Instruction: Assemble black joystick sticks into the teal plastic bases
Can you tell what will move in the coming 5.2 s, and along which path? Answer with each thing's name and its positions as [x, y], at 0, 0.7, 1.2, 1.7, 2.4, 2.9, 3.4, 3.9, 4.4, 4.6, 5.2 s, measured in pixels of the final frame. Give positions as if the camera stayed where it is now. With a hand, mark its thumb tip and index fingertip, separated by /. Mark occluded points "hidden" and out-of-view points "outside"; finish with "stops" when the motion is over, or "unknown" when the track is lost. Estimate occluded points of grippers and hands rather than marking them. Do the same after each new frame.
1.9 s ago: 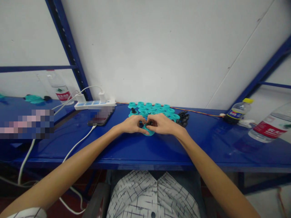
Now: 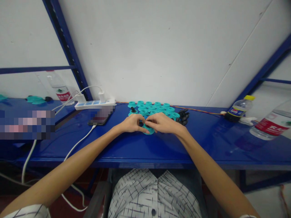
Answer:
right hand: [147, 123]/[149, 129] [149, 123]/[146, 126] [149, 124]/[147, 125] [149, 124]/[148, 125] [148, 125]/[148, 126] [148, 123]/[148, 126] [149, 126]/[148, 125] [147, 123]/[147, 122] [149, 122]/[148, 124] [147, 122]/[146, 124] [146, 118]/[149, 120]

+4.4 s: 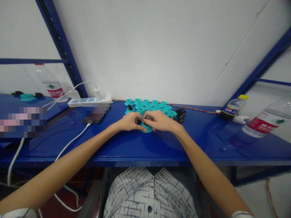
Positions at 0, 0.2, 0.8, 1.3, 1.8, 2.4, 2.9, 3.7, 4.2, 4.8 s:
right hand: [146, 121]/[145, 123] [144, 120]/[143, 122] [143, 116]/[146, 118] [144, 114]/[153, 123] [145, 120]/[153, 122] [145, 123]/[145, 123] [141, 118]/[149, 121] [145, 116]/[152, 123] [143, 116]/[152, 124] [143, 121]/[145, 123]

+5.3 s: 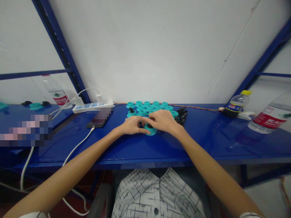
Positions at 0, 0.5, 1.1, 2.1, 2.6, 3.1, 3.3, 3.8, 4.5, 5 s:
teal plastic base: [151, 131] [151, 131] [151, 131] [151, 132] [150, 133] [145, 129] [145, 129] [143, 125] [136, 113] [133, 108]
black joystick stick: [150, 125] [150, 125] [149, 126] [150, 127] [149, 127] [148, 125] [149, 125] [147, 124] [130, 98] [133, 103]
left hand: [151, 133]/[146, 127] [151, 134]/[145, 128] [151, 134]/[145, 128] [150, 134]/[142, 130] [151, 134]/[139, 130] [148, 131]/[138, 127] [149, 132]/[141, 128] [149, 129]/[147, 123] [133, 102]/[129, 101] [136, 107]/[132, 105]
right hand: [145, 118]/[152, 122] [150, 121]/[150, 121] [146, 119]/[155, 125] [143, 122]/[150, 122] [147, 122]/[144, 121] [147, 119]/[151, 122] [147, 120]/[155, 123] [146, 117]/[152, 123] [156, 100]/[159, 113] [158, 100]/[160, 113]

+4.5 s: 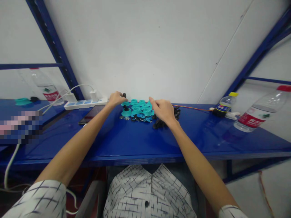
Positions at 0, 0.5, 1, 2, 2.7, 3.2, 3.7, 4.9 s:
black joystick stick: [124, 96] [127, 101] [125, 102] stops
teal plastic base: hidden hidden hidden [122, 89] [136, 124] [137, 124] [138, 122] [137, 126]
left hand: [128, 100]/[124, 99] [131, 106]/[127, 104] [123, 103]/[124, 99] [123, 91]/[121, 90] [138, 126]/[135, 125] [140, 120]/[138, 115] [139, 127]/[139, 118] [127, 120]/[130, 119]
right hand: [149, 98]/[153, 112] [151, 98]/[153, 111] [150, 99]/[153, 112] [149, 108]/[151, 111] [149, 120]/[148, 120] [149, 120]/[148, 121] [151, 118]/[149, 121] [146, 118]/[149, 122]

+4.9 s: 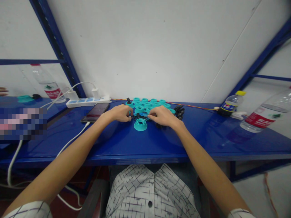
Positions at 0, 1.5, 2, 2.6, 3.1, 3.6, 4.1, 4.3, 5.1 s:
small silver metal disc: hidden [131, 119] [136, 113] [147, 110] [144, 115] [141, 121] stops
left hand: [130, 119]/[132, 117] [132, 120]/[129, 118] [137, 114]/[136, 114] [147, 110]/[146, 110] [139, 125]/[139, 119] [141, 129]/[137, 124] [141, 130]/[140, 125] [141, 130]/[137, 125] [134, 113]/[134, 111]
right hand: [149, 116]/[152, 120] [143, 112]/[154, 121] [146, 112]/[152, 117] [147, 108]/[147, 109] [145, 113]/[145, 115] [142, 118]/[141, 119] [143, 119]/[141, 120] [144, 119]/[141, 121] [152, 114]/[149, 114]

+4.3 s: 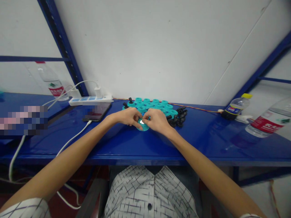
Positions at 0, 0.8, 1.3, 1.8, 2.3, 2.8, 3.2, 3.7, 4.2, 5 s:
small black ring: hidden hidden hidden hidden [146, 114] [145, 112] [146, 112] [145, 111] [138, 106] [139, 109]
small blue insert: hidden hidden hidden hidden [146, 113] [146, 112] [146, 112] [149, 111] [145, 120] [144, 122]
left hand: [143, 130]/[139, 125] [136, 113]/[136, 111] [125, 117]/[126, 117] [122, 116]/[125, 117] [126, 118]/[127, 119] [146, 114]/[146, 115] [144, 111]/[145, 113] [143, 109]/[145, 110] [137, 105]/[139, 105] [138, 108]/[140, 108]
right hand: [145, 119]/[143, 121] [154, 114]/[151, 114] [154, 118]/[152, 119] [155, 113]/[151, 114] [151, 113]/[147, 112] [149, 112]/[145, 112] [150, 111]/[147, 111] [151, 110]/[149, 109] [147, 118]/[144, 119] [146, 121]/[143, 119]

